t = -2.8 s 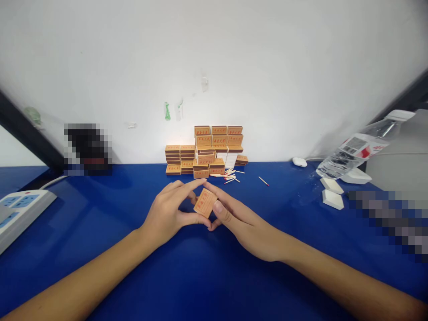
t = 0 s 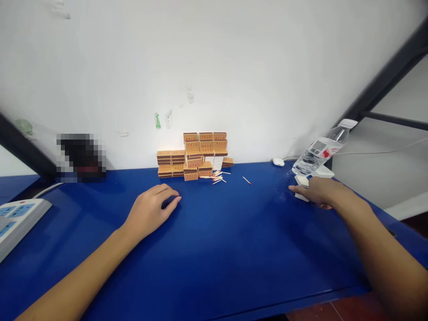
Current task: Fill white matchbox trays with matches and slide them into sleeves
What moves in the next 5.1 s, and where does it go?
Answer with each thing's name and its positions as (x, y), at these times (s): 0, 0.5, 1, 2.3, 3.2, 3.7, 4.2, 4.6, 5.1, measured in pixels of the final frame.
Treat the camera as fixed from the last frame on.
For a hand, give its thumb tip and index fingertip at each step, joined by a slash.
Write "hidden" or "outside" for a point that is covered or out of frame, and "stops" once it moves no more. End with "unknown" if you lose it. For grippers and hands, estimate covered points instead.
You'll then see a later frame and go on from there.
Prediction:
white matchbox tray: (302, 181) (299, 180) (279, 179) (196, 209) stops
white matchbox tray: (301, 195) (301, 195) (296, 194) hidden (259, 180) stops
red-tipped match: (247, 180) (247, 180) (247, 180) (243, 180) (196, 209) (198, 212) hidden hidden hidden
small bunch of red-tipped matches: hidden hidden hidden hidden hidden (216, 182) (215, 184) (215, 188) (215, 194)
left hand: (179, 197)/(179, 197) (177, 197)/(177, 198) (177, 198)/(178, 198) (191, 216)/(192, 207) stops

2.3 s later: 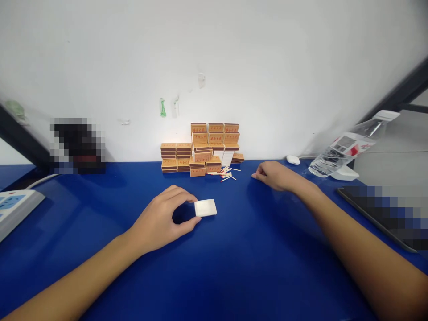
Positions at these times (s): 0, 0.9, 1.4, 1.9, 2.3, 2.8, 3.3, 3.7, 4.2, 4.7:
red-tipped match: (255, 177) (204, 208) (206, 211) hidden hidden hidden hidden hidden hidden hidden
small bunch of red-tipped matches: hidden hidden (225, 178) (224, 181) (224, 185) (224, 192) (225, 192) (226, 191) (209, 211) (211, 212)
right hand: (252, 175)/(262, 182) (209, 200)/(208, 203) (229, 176)/(226, 173) (228, 182)/(231, 182) (226, 185)/(232, 188) (224, 191)/(232, 193) (224, 190)/(231, 194) (227, 186)/(233, 193) (207, 203)/(208, 204) (219, 208)/(223, 212)

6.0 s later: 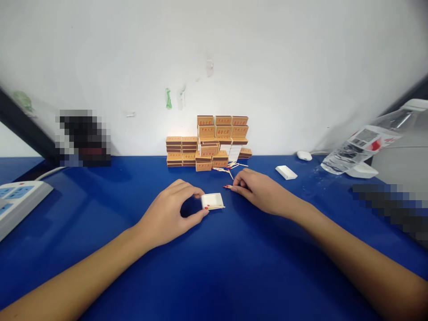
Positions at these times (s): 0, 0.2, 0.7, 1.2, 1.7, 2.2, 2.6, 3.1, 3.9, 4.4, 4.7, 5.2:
few red-tipped matches: (229, 187) (228, 188) (213, 204) (214, 205) (213, 208) (216, 205) (217, 201) (214, 204) (213, 201) hidden hidden hidden
right hand: (232, 186)/(237, 189) (232, 187)/(237, 191) (218, 201)/(219, 203) (223, 203)/(225, 207) (214, 208)/(218, 212) (217, 206)/(219, 209) (224, 192)/(230, 196) (222, 199)/(224, 204) (234, 176)/(239, 181) (221, 173)/(227, 170) (223, 172)/(226, 174) (232, 177)/(236, 181)

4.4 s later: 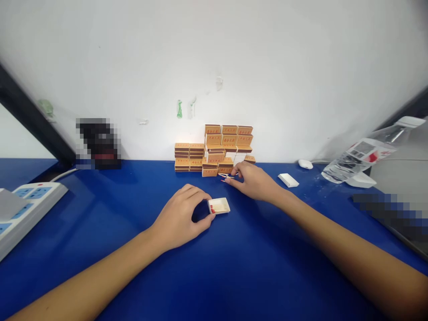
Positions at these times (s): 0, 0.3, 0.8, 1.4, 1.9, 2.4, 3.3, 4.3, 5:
small bunch of wooden matches: (227, 177) (225, 178) (232, 184) (220, 205) (219, 206) (217, 208) (220, 203) hidden hidden
red-tipped match: hidden hidden (222, 180) (222, 180) (222, 180) (222, 180) (222, 180) (221, 180) (222, 201)
right hand: (227, 180)/(232, 177) (228, 179)/(231, 180) (238, 183)/(241, 188) (226, 202)/(228, 207) (222, 203)/(225, 208) (216, 209)/(220, 213) (235, 191)/(238, 195) (222, 182)/(226, 179) (236, 178)/(236, 180)

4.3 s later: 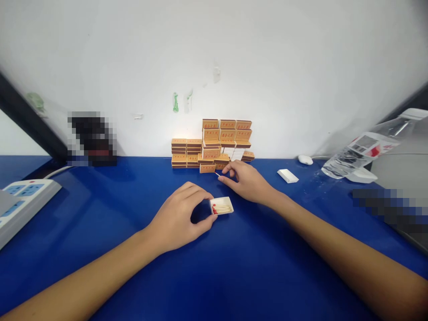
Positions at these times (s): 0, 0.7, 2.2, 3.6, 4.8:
white matchbox tray: (221, 206) (219, 196) (218, 205) (215, 199) (215, 203)
red-tipped match: (219, 176) (218, 196) hidden hidden hidden
pinch of red-tipped matches: hidden hidden (237, 169) (212, 196) (214, 202)
left hand: (213, 213)/(215, 202) (211, 205)/(213, 194) (211, 213)/(214, 203) (206, 205)/(207, 196) (209, 210)/(211, 201)
right hand: (220, 177)/(224, 175) (234, 173)/(234, 176) (239, 170)/(244, 172) (232, 176)/(230, 179) (218, 199)/(209, 203)

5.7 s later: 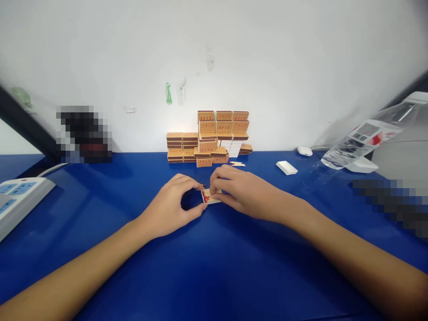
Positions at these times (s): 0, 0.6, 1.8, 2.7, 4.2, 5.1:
white matchbox tray: (212, 196) (212, 200) (208, 191) (206, 188) (207, 192) (210, 195)
pair of red-tipped matches: (237, 164) (237, 164) (237, 164) (237, 164) (208, 191) (210, 194)
left hand: (205, 203)/(208, 192) (203, 208)/(205, 197) (199, 199)/(203, 189) (199, 196)/(200, 187) (199, 200)/(201, 190) (203, 203)/(205, 192)
right hand: (215, 193)/(213, 198) (202, 181)/(206, 185) (205, 190)/(205, 190) (248, 153)/(248, 157) (215, 188)/(215, 192) (213, 186)/(215, 188)

